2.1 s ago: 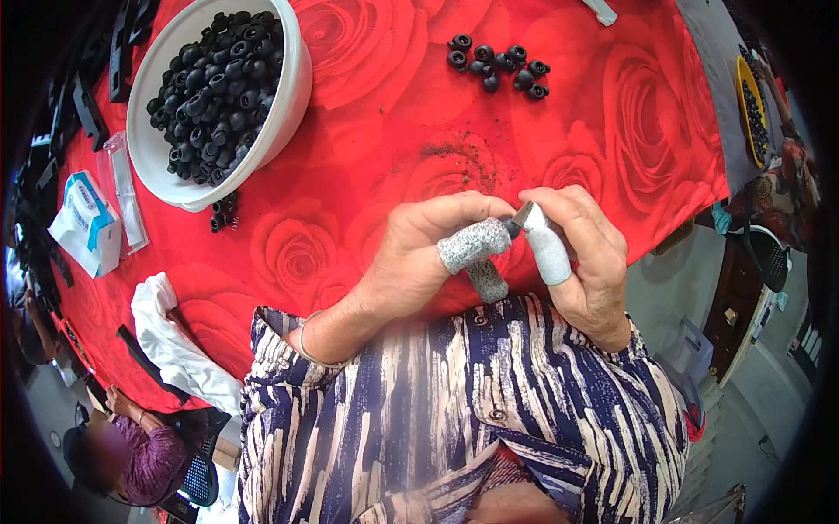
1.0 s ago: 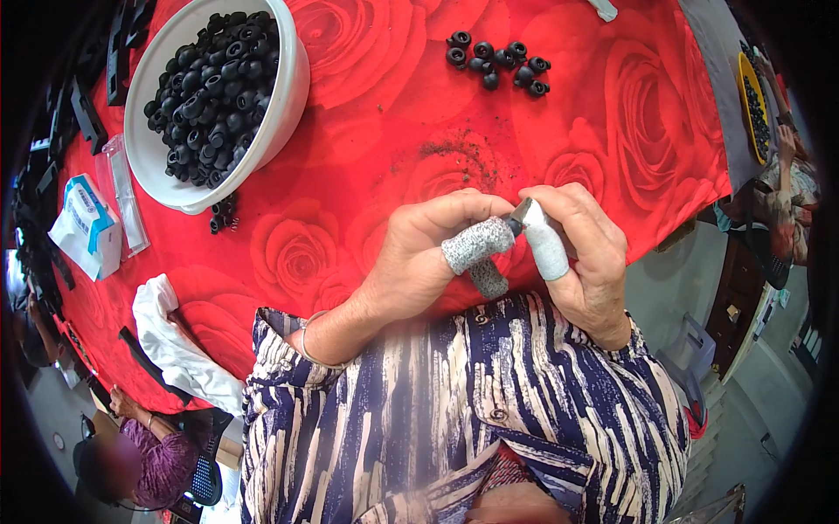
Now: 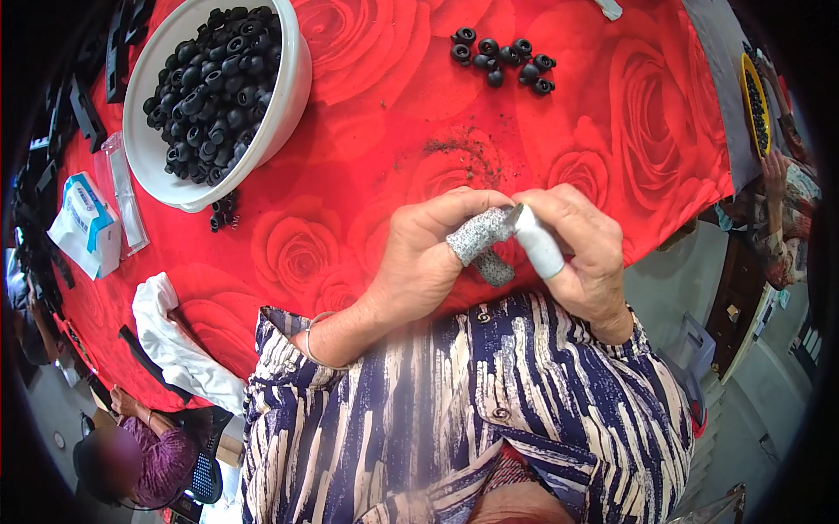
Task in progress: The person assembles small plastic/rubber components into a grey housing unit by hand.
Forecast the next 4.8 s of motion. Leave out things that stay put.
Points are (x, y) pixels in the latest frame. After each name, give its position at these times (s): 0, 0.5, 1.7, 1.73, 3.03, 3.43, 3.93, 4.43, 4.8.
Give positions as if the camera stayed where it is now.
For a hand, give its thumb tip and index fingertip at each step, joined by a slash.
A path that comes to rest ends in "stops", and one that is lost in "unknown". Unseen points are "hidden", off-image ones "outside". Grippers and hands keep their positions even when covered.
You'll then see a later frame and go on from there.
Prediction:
small trimming knife with wrapped handle: (519, 216) (522, 201) (571, 291) (568, 293) (551, 316) (589, 256) (538, 223) (533, 223) (528, 220)
small black round cap: (509, 217) (507, 213) (514, 222) (513, 221) (518, 256) (520, 244) (523, 243) (521, 241) (516, 234)
left hand: (498, 230)/(512, 208) (492, 225)/(506, 201) (492, 218)/(520, 207) (489, 217)/(518, 205) (499, 253)/(529, 239) (501, 248)/(530, 236) (503, 247)/(527, 229) (500, 244)/(522, 228) (502, 239)/(522, 226)
right hand: (529, 227)/(530, 191) (531, 225)/(531, 186) (524, 252)/(553, 243) (523, 254)/(550, 242) (512, 274)/(517, 265) (548, 269)/(567, 214) (548, 244)/(544, 197) (543, 248)/(539, 198) (537, 241)/(537, 195)

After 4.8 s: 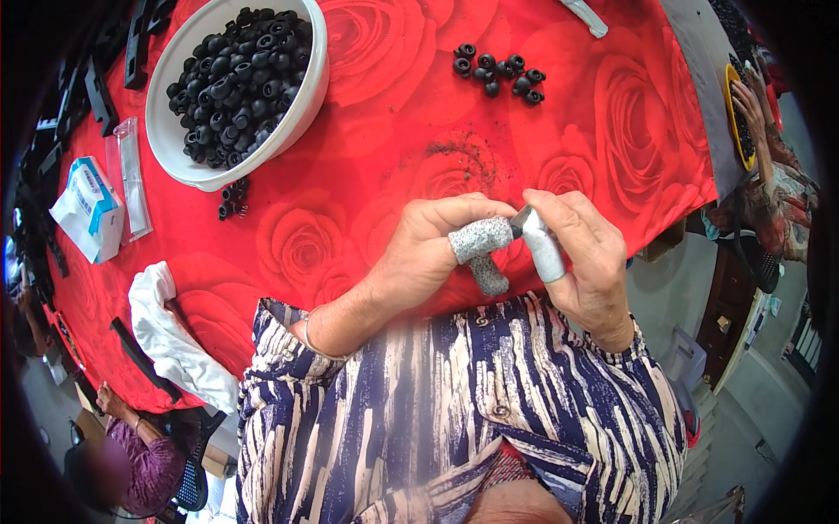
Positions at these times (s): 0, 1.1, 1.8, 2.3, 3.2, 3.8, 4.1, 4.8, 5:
small trimming knife with wrapped handle: (524, 217) (535, 218) (524, 24) (452, 47) (563, 211) (567, 248) (570, 269) (581, 287) (583, 274)
small black round cap: (514, 229) (511, 203) hidden hidden hidden hidden hidden hidden hidden
small black round cap: (461, 65) (461, 65) (461, 65) (480, 112) (514, 228) (515, 235) (513, 245) (521, 236) (520, 230)
left hand: (501, 234)/(519, 223) (493, 195)/(513, 201) (489, 193)/(523, 188) (481, 178)/(517, 184) (493, 224)/(514, 222) (493, 237)/(515, 226) (493, 244)/(516, 231) (508, 246)/(529, 227) (506, 245)/(521, 225)
right hand: (533, 238)/(533, 193) (517, 216)/(515, 185) (498, 34)/(494, 15) (460, 63)/(476, 52) (514, 241)/(511, 208) (506, 259)/(512, 220) (506, 270)/(514, 226) (520, 265)/(541, 230) (524, 253)/(548, 213)

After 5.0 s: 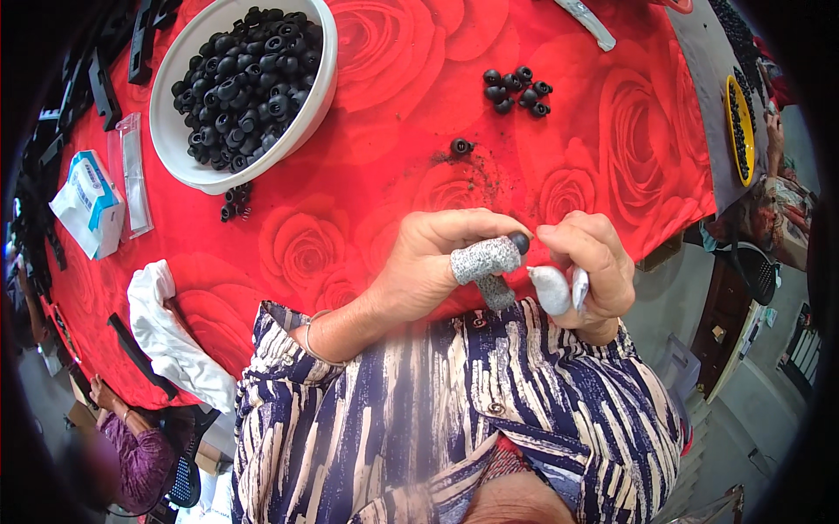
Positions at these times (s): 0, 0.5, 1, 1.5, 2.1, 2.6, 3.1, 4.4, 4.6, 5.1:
small trimming knife with wrapped handle: (579, 287) (553, 300) (532, 219) (528, 222) (526, 221) (525, 221) stops
small black round cap: (519, 242) (514, 237) (515, 237) (514, 235) (512, 234) (511, 233) (507, 229) stops
left hand: (505, 256)/(520, 236) (504, 257)/(516, 229) (504, 255)/(514, 227) (503, 254)/(508, 225) (505, 253)/(507, 223) (505, 256)/(506, 226) (497, 248)/(500, 219) stops
right hand: (523, 265)/(548, 227) (517, 265)/(530, 230) (538, 241)/(544, 203) (536, 248)/(541, 206) (532, 244)/(537, 207) (530, 247)/(534, 211) (526, 244)/(528, 212) stops

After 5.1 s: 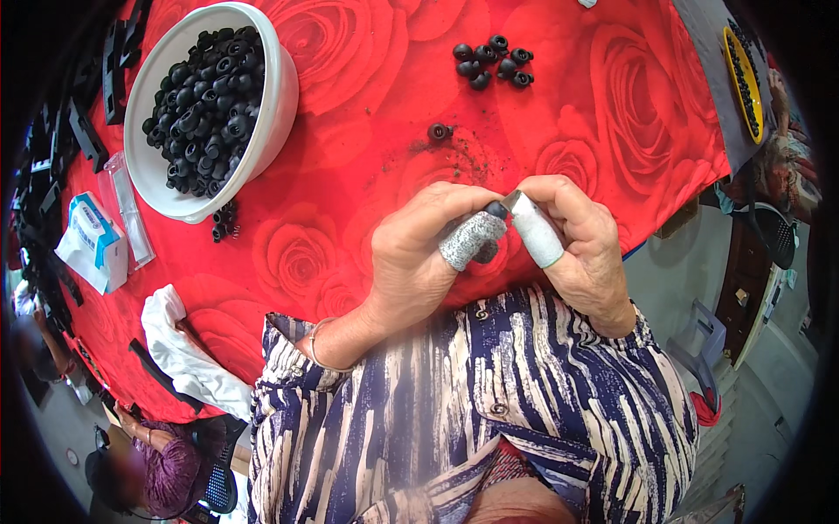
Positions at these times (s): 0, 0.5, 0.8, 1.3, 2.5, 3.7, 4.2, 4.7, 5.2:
small trimming knife with wrapped handle: (514, 200) (516, 203) (516, 210) (516, 213) (602, 243) (566, 299) (577, 266) (568, 278) (553, 268)
small black round cap: (496, 211) (498, 215) (500, 220) (503, 225) (517, 247) (512, 246) (515, 237) (512, 249) (518, 230)
left hand: (493, 233)/(492, 199) (495, 235)/(494, 203) (493, 240)/(497, 211) (499, 245)/(499, 213) (500, 258)/(521, 232) (496, 251)/(519, 230) (494, 242)/(514, 219) (486, 240)/(514, 240) (494, 220)/(515, 222)
right hand: (522, 227)/(516, 196) (523, 229)/(521, 200) (527, 233)/(523, 206) (525, 233)/(522, 209) (524, 263)/(533, 240) (514, 262)/(515, 238) (513, 257)/(515, 220) (504, 268)/(508, 240) (506, 248)/(521, 227)

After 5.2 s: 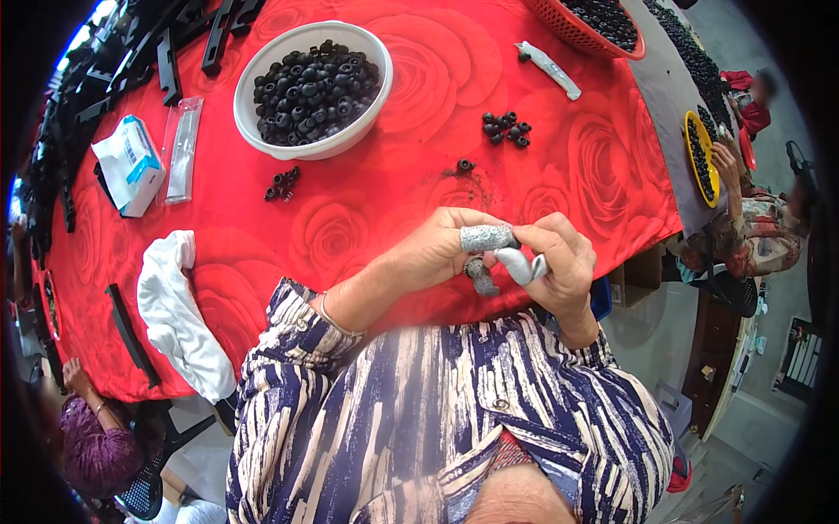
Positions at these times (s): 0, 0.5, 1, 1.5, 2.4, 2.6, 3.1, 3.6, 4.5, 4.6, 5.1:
small trimming knife with wrapped handle: (539, 266) (539, 264) (536, 258) (541, 272) (547, 313) (554, 313) (564, 290) (537, 286) (554, 259) (553, 248) (521, 232)
small black round cap: (514, 240) (509, 242) (510, 237) (509, 248) (513, 262) (513, 261) (513, 262) (508, 249) (512, 240) stops
left hand: (497, 232)/(511, 239) (493, 228)/(505, 250) (497, 223)/(508, 248) (494, 245)/(506, 250) (503, 268)/(523, 272) (503, 256)/(524, 262) (495, 258)/(517, 252) (497, 249)/(513, 249) (495, 238)/(512, 235) stops
right hand: (504, 254)/(518, 230) (496, 254)/(511, 227) (500, 245)/(511, 216) (494, 261)/(508, 232) (505, 288)/(521, 261) (506, 288)/(530, 264) (513, 283)/(536, 244) (507, 270)/(516, 233) (518, 269)/(535, 235) (531, 263)/(540, 231) (523, 252)/(526, 219)

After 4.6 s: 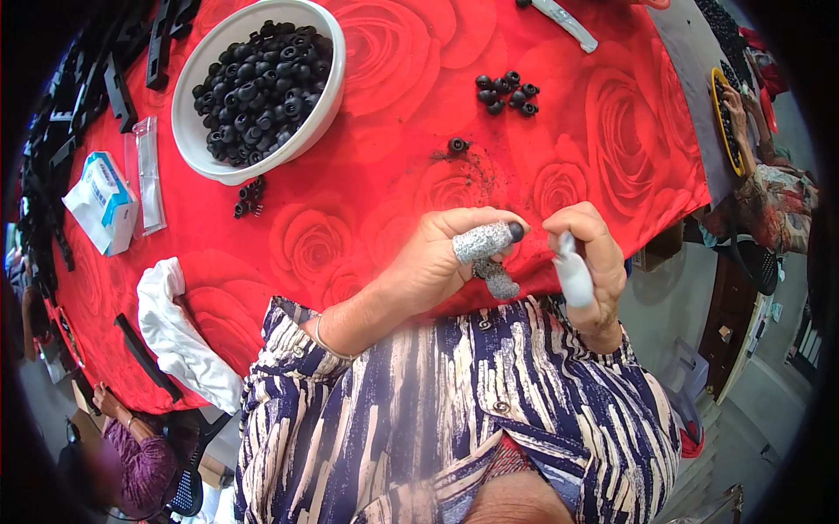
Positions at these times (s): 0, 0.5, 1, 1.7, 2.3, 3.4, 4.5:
small trimming knife with wrapped handle: (565, 244) (528, 221) (524, 221) (520, 216) (515, 223) (566, 264) (521, 81)
left hand: (497, 232)/(519, 220) (500, 233)/(518, 223) (497, 234)/(515, 225) (494, 234)/(505, 216) (493, 234)/(502, 215) (490, 229)/(506, 206) (509, 228)/(537, 225)
right hand: (539, 260)/(550, 224) (531, 242)/(533, 206) (530, 243)/(530, 206) (526, 239)/(526, 203) (520, 241)/(520, 213) (527, 235)/(541, 212) (478, 92)/(474, 71)

